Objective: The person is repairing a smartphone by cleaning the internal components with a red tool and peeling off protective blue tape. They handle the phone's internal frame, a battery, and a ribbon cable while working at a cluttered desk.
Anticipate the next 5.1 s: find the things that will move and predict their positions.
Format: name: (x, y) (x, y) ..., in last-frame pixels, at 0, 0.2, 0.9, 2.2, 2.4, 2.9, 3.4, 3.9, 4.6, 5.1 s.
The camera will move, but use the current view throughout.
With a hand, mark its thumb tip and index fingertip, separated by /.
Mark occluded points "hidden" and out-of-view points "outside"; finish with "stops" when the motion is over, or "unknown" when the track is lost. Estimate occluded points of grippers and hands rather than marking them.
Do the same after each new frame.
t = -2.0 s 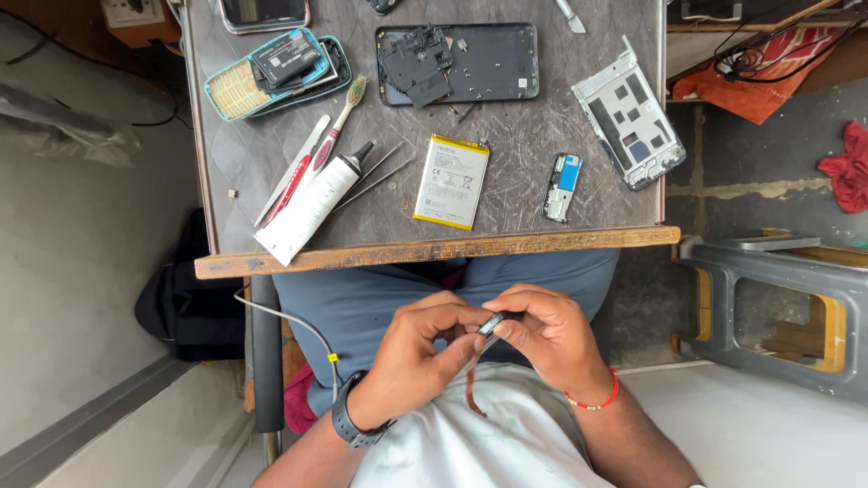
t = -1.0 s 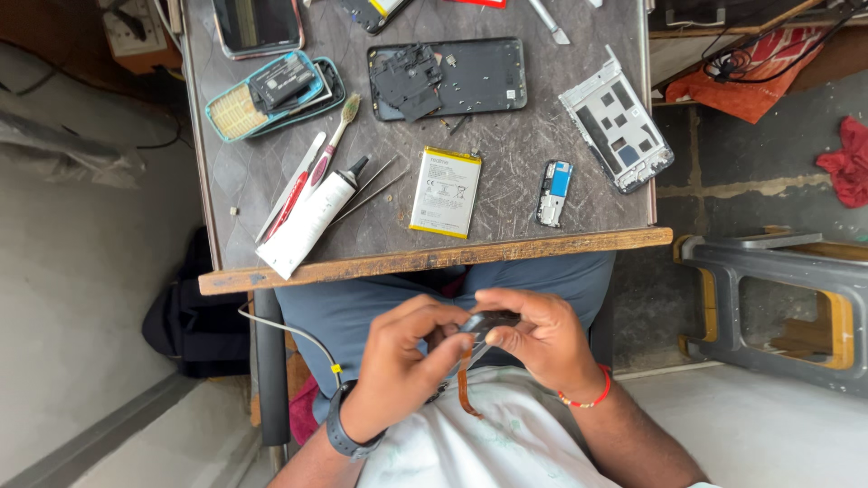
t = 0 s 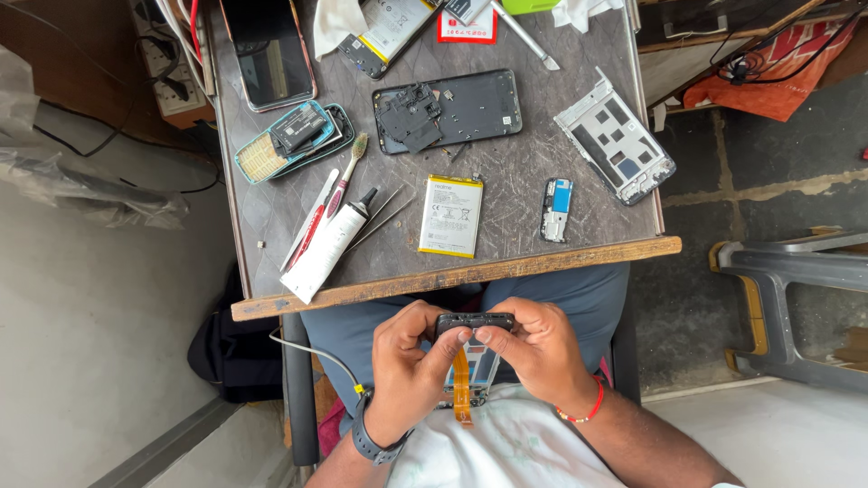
opened smartphone with orange ribbon cable: (471, 358) (466, 366) (546, 290) (535, 272) (541, 274) (538, 269) (539, 260) (531, 260) (531, 263) (540, 260)
red precision screwdriver: (309, 233) (309, 233) hidden (394, 147) (409, 112) (428, 122) (449, 170) (393, 161) (440, 218) (433, 209)
left hand: (471, 331)/(453, 332) (459, 329)/(459, 324) (371, 268)/(353, 240) (434, 153)/(442, 151) (447, 117)/(443, 107) (456, 125)/(427, 75) (481, 175)/(445, 130) (411, 158)/(386, 133) (466, 221)/(446, 196) outside
right hand: (480, 333)/(483, 334) (486, 339)/(480, 330) (560, 234)/(560, 200) (531, 212)/(516, 205) (529, 215)/(518, 205) (526, 216)/(516, 207) (521, 217)/(519, 198) (520, 213)/(520, 203) (516, 221)/(515, 213) (525, 214)/(523, 207)

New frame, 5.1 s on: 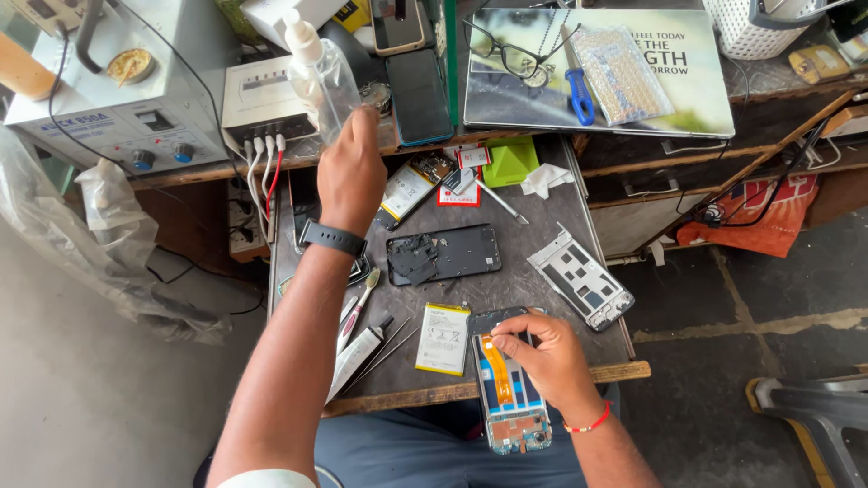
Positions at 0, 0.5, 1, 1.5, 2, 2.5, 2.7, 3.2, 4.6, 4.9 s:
red precision screwdriver: (420, 334) (418, 325) (415, 316) (426, 356) (432, 357) (431, 352) (432, 351) (442, 350) (436, 361) (437, 362)
left hand: (364, 138)/(371, 118) (366, 137)/(370, 121) (423, 322)/(407, 318) (429, 362)/(414, 361) (435, 361)/(420, 360) (434, 357)/(417, 349) (434, 356)/(417, 349) (440, 361)/(432, 358) (448, 363)/(427, 349) (447, 364)/(427, 352)
right hand: (495, 340)/(494, 334) (495, 343)/(495, 339) (495, 342)/(497, 333) (489, 342)/(492, 337) (492, 344)/(493, 338) (490, 349)/(491, 341) (487, 354)/(489, 342) (490, 340)/(484, 335) (486, 351)/(487, 337) (486, 356)/(487, 342)

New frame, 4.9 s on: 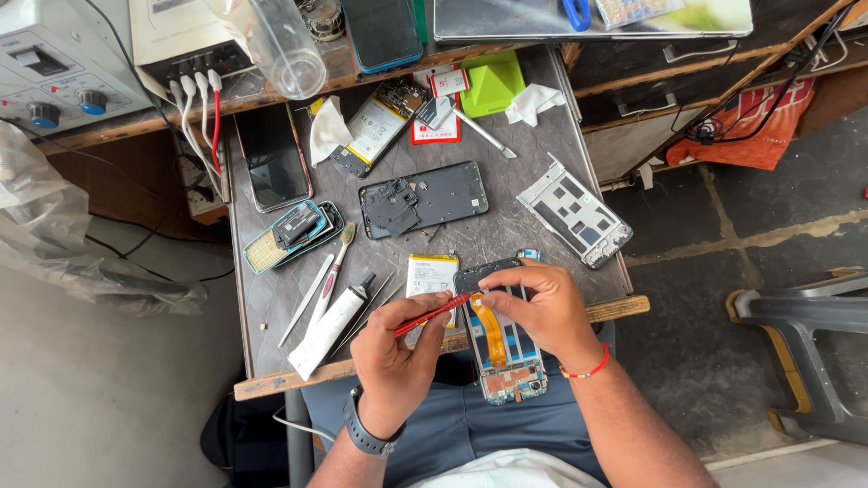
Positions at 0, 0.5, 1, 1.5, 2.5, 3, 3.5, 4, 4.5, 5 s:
red precision screwdriver: (433, 313) (434, 316) (436, 318) (436, 315) (437, 291) hidden hidden hidden (410, 219) (418, 230)
left hand: (444, 314)/(421, 304) (447, 316)/(424, 307) (450, 318)/(428, 310) (459, 309)/(427, 299) (445, 301)/(429, 288) (450, 300)/(446, 267) (453, 298)/(461, 255) (451, 297)/(473, 252) (411, 217)/(404, 189) (425, 231)/(412, 202)
right hand: (484, 300)/(484, 286) (486, 296)/(486, 287) (485, 300)/(484, 288) (485, 301)/(483, 287) (480, 295)/(478, 281) (480, 295)/(476, 285) (483, 294)/(479, 281) (487, 292)/(480, 277) (495, 277)/(489, 270) (495, 281)/(491, 271)

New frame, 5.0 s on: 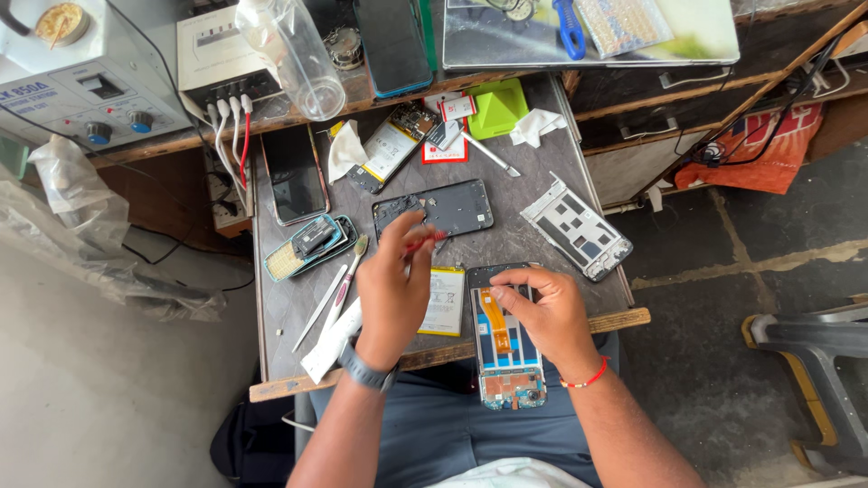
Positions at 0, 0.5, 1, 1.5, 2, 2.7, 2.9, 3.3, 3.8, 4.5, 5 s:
red precision screwdriver: (422, 241) (432, 289) (442, 301) (464, 313) (483, 298) hidden hidden hidden hidden (420, 220) (423, 274)
left hand: (428, 242)/(416, 215) (436, 286)/(423, 264) (452, 304)/(441, 285) (471, 316)/(460, 302) (481, 314)/(477, 300) (484, 310)/(500, 272) (481, 316)/(507, 274) (485, 309)/(502, 263) (475, 305)/(504, 262) (422, 224)/(416, 196) (427, 271)/(410, 240)
right hand: (496, 292)/(492, 282) (493, 299)/(493, 287) (491, 301)/(492, 289) (498, 291)/(509, 240) (497, 294)/(501, 253) (499, 297)/(499, 253) (498, 295)/(501, 255) (500, 292)/(497, 269) (503, 290)/(498, 267) (505, 287)/(499, 279) (493, 294)/(495, 271)

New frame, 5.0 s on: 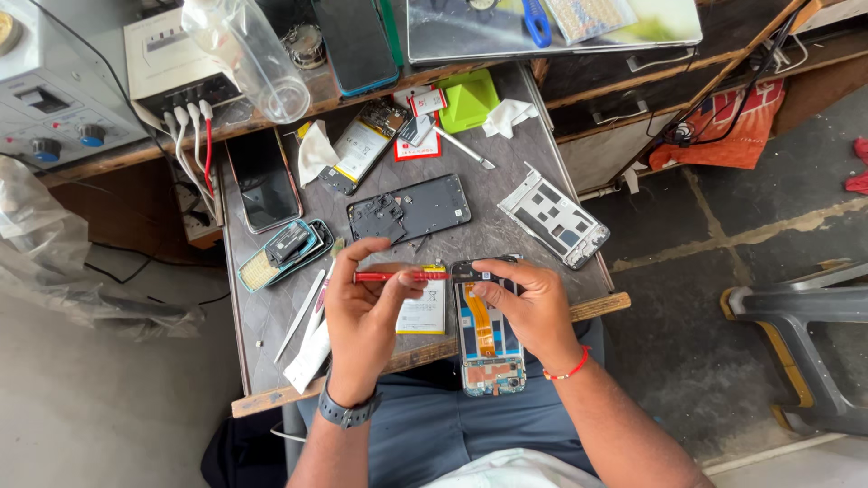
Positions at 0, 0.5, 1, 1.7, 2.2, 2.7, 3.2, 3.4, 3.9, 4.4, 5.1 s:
red precision screwdriver: (401, 275) (418, 293) (440, 312) (489, 299) (516, 296) hidden hidden hidden hidden (451, 264) (415, 212)
left hand: (406, 272)/(386, 241) (428, 291)/(407, 264) (450, 313)/(438, 295) (487, 314)/(478, 300) (510, 317)/(511, 298) (513, 315)/(536, 278) (506, 312)/(537, 273) (505, 315)/(537, 268) (504, 315)/(545, 267) (468, 272)/(459, 224) (417, 211)/(408, 180)
right hand: (475, 291)/(476, 268) (477, 291)/(477, 281) (476, 295)/(475, 283) (484, 288)/(492, 233) (487, 288)/(495, 233) (495, 290)/(492, 234) (488, 286)/(492, 234) (486, 286)/(490, 236) (486, 283)/(490, 233) (483, 283)/(487, 234) (483, 284)/(477, 275)

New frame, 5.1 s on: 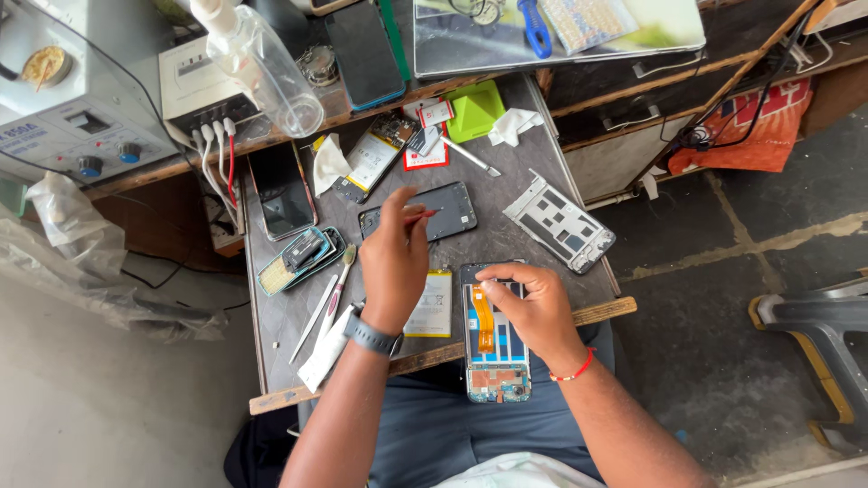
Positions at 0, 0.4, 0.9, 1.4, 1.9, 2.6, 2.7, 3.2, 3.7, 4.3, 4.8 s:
red precision screwdriver: (418, 217) (420, 282) (426, 295) (422, 293) (414, 297) (479, 286) (485, 283) hidden hidden hidden (391, 243)
left hand: (420, 216)/(411, 186) (431, 284)/(404, 254) (438, 300)/(413, 269) (435, 297)/(412, 272) (426, 301)/(398, 274) (480, 300)/(471, 284) (485, 299)/(480, 280) (480, 304)/(501, 260) (477, 313)/(517, 265) (481, 303)/(519, 253) (396, 242)/(371, 200)
right hand: (485, 286)/(479, 278) (480, 289)/(480, 271) (485, 291)/(485, 282) (483, 294)/(482, 287) (485, 287)/(499, 228) (488, 290)/(496, 234) (490, 290)/(496, 233) (491, 290)/(496, 235) (485, 287)/(497, 235) (483, 289)/(493, 238) (492, 284)/(487, 274)

